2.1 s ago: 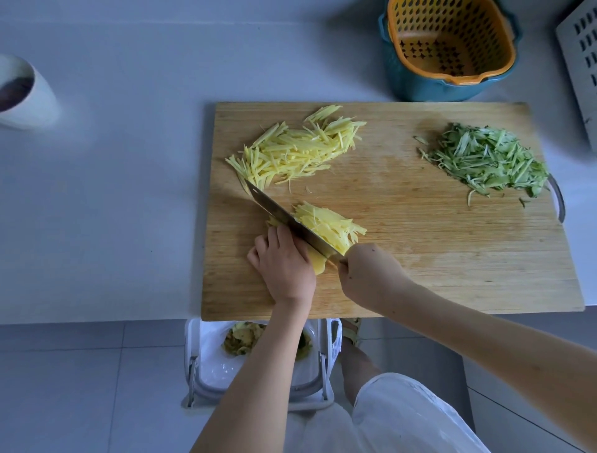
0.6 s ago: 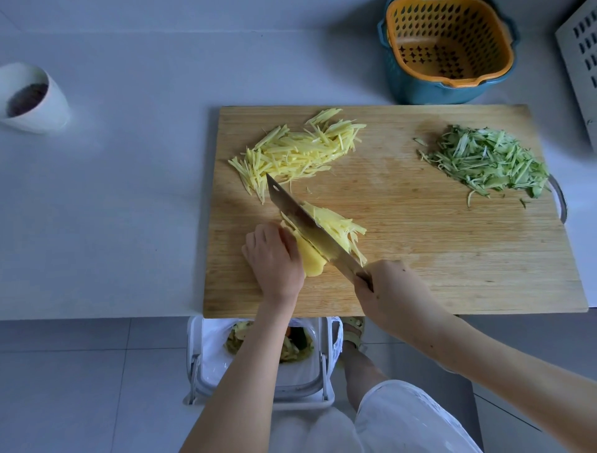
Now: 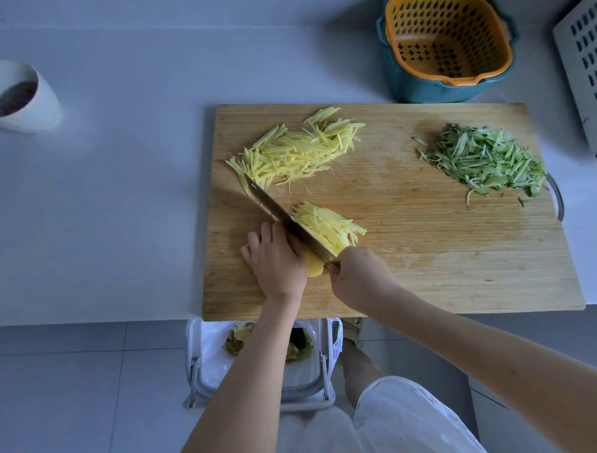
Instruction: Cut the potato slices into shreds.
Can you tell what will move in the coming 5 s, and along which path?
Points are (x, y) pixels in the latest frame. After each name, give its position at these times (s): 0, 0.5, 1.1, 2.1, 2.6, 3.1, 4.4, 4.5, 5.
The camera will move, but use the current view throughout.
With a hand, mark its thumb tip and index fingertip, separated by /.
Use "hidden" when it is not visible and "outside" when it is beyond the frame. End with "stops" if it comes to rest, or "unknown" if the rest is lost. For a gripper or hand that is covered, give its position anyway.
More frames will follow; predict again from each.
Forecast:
cleaver with wooden handle: (295, 226) (312, 242) (294, 234) (297, 237) (287, 226) (295, 227) (287, 240) (283, 234) (288, 238)
left hand: (282, 234)/(284, 242) (283, 239)/(283, 245) (283, 242)/(284, 245) (278, 244)/(282, 244) (278, 243)/(283, 244) (275, 249)/(275, 256) (275, 257)/(276, 255) (276, 259)/(278, 256) (275, 266)/(278, 272)
right hand: (339, 264)/(347, 283) (361, 279)/(372, 300) (346, 277)/(352, 296) (344, 277)/(353, 296) (329, 268)/(338, 282) (335, 268)/(351, 288) (329, 277)/(339, 294) (326, 278)/(335, 291) (331, 279)/(344, 296)

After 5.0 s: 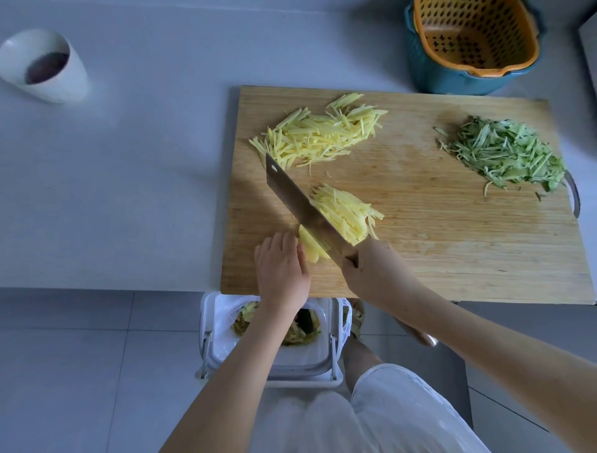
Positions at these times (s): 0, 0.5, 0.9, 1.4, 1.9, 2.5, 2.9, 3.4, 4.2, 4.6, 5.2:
cleaver with wooden handle: (310, 216) (305, 219) (302, 224) (298, 222) (296, 230) (292, 234) (290, 236) (289, 236) (284, 234) (281, 233) (337, 252)
batch of potato slices and shreds: (342, 219) (342, 219) (336, 221) (335, 221) (333, 221) (331, 223) (330, 223) (331, 223) (331, 223) (331, 223) (345, 211)
left hand: (293, 244)/(295, 251) (288, 249)/(294, 252) (290, 244)/(291, 247) (283, 245)/(288, 250) (283, 244)/(285, 248) (282, 241)/(283, 252) (281, 244)/(284, 255) (278, 246)/(282, 256) (257, 249)/(264, 247) (261, 252)/(271, 247) (353, 255)/(345, 184)
right hand: (349, 259)/(363, 273) (348, 262)/(358, 278) (347, 266)/(356, 283) (344, 269)/(354, 284) (343, 275)/(349, 290) (340, 281)/(345, 297) (337, 284)/(342, 300) (336, 286)/(343, 302) (329, 282)/(337, 296) (323, 277)/(333, 293) (392, 272)/(388, 251)

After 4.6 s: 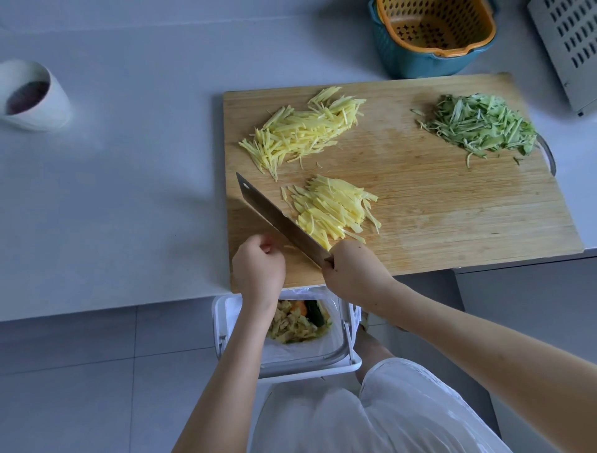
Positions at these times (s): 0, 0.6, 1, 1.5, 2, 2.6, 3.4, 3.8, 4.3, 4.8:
cleaver with wooden handle: (284, 224) (340, 235) (322, 238) (351, 229) (338, 237) (314, 133) (307, 147) (321, 154) (331, 155) (283, 148)
batch of potato slices and shreds: (331, 208) (342, 194) (345, 185) (345, 185) (337, 197) (310, 172) (305, 137) stops
left hand: (265, 247)/(274, 242) (357, 231)/(339, 168) (344, 157)/(325, 134) (256, 139)/(268, 155) (235, 157)/(246, 171) (217, 144)/(224, 161) (218, 159)/(229, 165) (241, 107)/(241, 120) (302, 94)/(272, 94) (375, 126)/(367, 128)
right hand: (330, 261)/(342, 273) (394, 246)/(388, 225) (406, 207)/(394, 213) (407, 228)/(441, 224) (382, 234)/(405, 232) (360, 125)/(379, 121) (351, 136)/(365, 133) (384, 134)/(387, 131) (395, 121)/(394, 126) (382, 132)/(393, 122)

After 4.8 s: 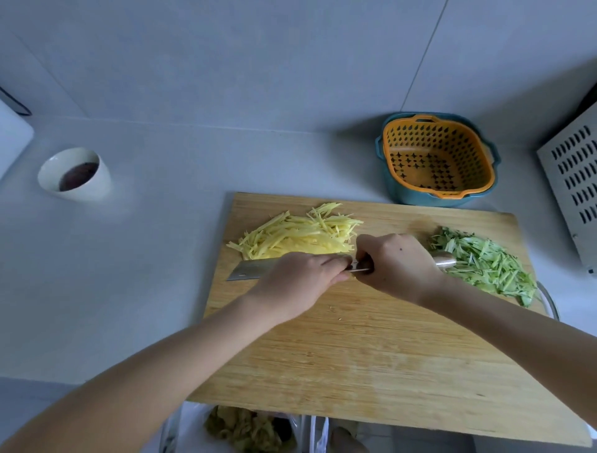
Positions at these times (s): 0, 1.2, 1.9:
cleaver with wooden handle: (261, 268) (346, 302) (297, 338)
left hand: (344, 272)/(344, 263) (239, 227)/(250, 234) (219, 173)/(220, 207)
right hand: (360, 268)/(368, 265) (373, 343)/(387, 334) (356, 330)/(347, 321)

